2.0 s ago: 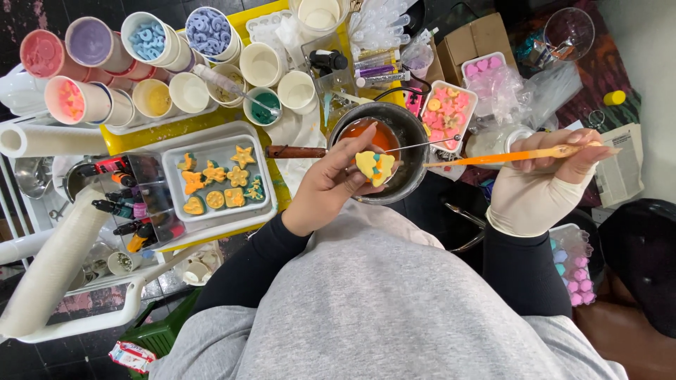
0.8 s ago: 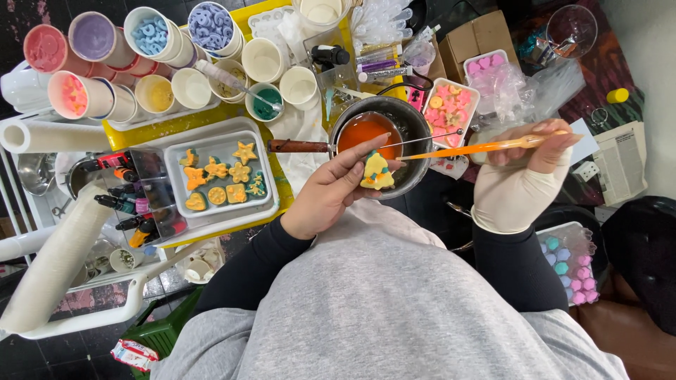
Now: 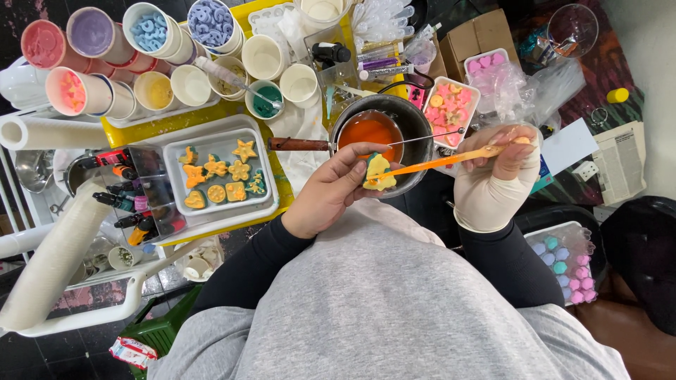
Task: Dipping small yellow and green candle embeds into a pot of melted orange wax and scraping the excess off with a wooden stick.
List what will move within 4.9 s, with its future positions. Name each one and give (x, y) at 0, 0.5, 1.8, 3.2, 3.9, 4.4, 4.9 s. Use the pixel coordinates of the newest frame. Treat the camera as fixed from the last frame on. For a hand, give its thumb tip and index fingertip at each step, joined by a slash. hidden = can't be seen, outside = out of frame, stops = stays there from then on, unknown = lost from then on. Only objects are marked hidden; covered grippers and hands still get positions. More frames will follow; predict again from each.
wooden stick coated in orange wax: (449, 159) (451, 158) (453, 160) (458, 159) (463, 157) stops
right hand: (528, 151)/(499, 150) (527, 150)/(499, 147) (531, 158)/(502, 152) (541, 155)/(511, 151) (547, 157)/(517, 149) stops

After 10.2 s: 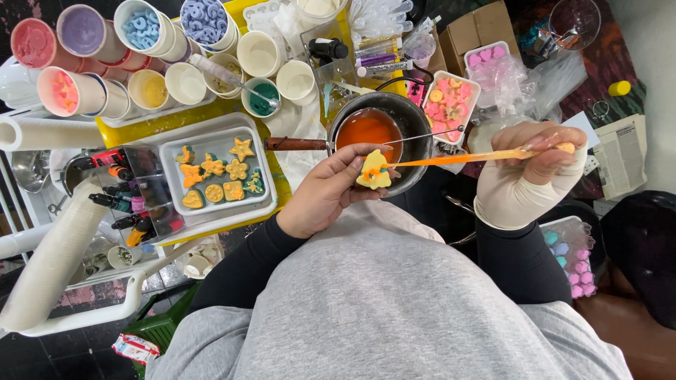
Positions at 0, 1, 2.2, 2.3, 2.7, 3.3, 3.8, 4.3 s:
wooden stick coated in orange wax: (478, 157) (488, 145) (469, 150) (471, 149) (473, 150) (474, 157) (471, 153) (472, 151)
left hand: (358, 156)/(384, 147) (350, 152)/(376, 141) (380, 190)/(361, 152) (379, 191)/(362, 155) (380, 191)/(369, 156) (376, 181)/(368, 139) stops
right hand: (565, 159)/(535, 151) (574, 149)/(544, 143) (552, 153)/(522, 146) (555, 152)/(527, 145) (556, 159)/(525, 151) (558, 168)/(530, 158) (550, 165)/(521, 154) (553, 162)/(525, 151)

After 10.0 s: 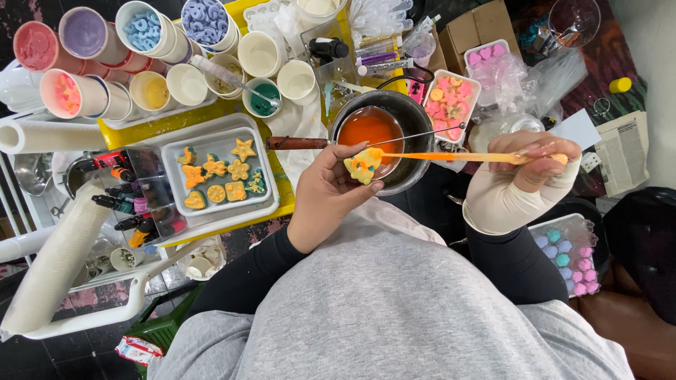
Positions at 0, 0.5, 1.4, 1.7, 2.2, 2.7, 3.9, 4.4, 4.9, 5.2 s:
wooden stick coated in orange wax: (473, 156) (474, 152) (476, 155) (474, 156) (476, 157) (480, 158) (488, 155) (503, 150) (496, 152) (493, 158)
left hand: (377, 185)/(367, 148) (378, 185)/(368, 146) (377, 186)/(373, 142) (377, 186)/(373, 144) (377, 186)/(374, 143) (376, 186)/(371, 143) (376, 185)/(366, 144) (377, 186)/(365, 139) (376, 180)/(364, 129) (376, 176)/(363, 128)
right hand: (555, 169)/(530, 158) (555, 167)/(532, 155) (556, 168)/(533, 156) (552, 168)/(528, 156) (554, 170)/(529, 158) (563, 171)/(535, 159) (577, 167)/(548, 157) (594, 155)/(561, 149) (584, 154)/(548, 150) (588, 158)/(549, 153)

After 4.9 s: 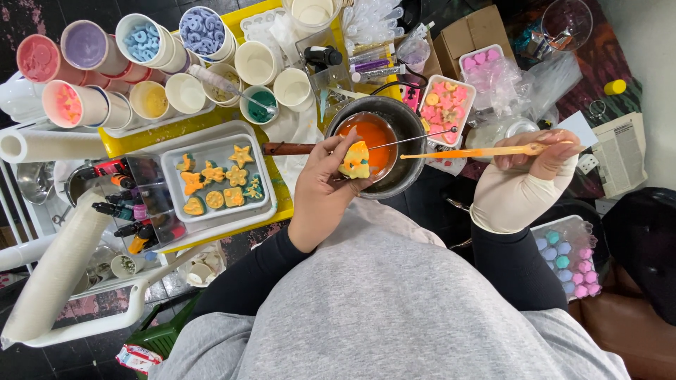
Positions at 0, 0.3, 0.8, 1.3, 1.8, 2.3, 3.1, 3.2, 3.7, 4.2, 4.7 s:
wooden stick coated in orange wax: (488, 152) (485, 157) (464, 160) (464, 155) (455, 160) (456, 160) (459, 158) stops
left hand: (371, 182)/(359, 132) (371, 178)/(358, 131) (373, 179)/(355, 141) (375, 177)/(345, 145) (375, 177)/(343, 146) (375, 177)/(344, 147) stops
right hand: (573, 151)/(539, 149) (577, 156)/(540, 152) (549, 155)/(516, 151) (541, 153)/(512, 150) (530, 158)/(504, 153) (529, 160)/(502, 154) (532, 158)/(506, 153) stops

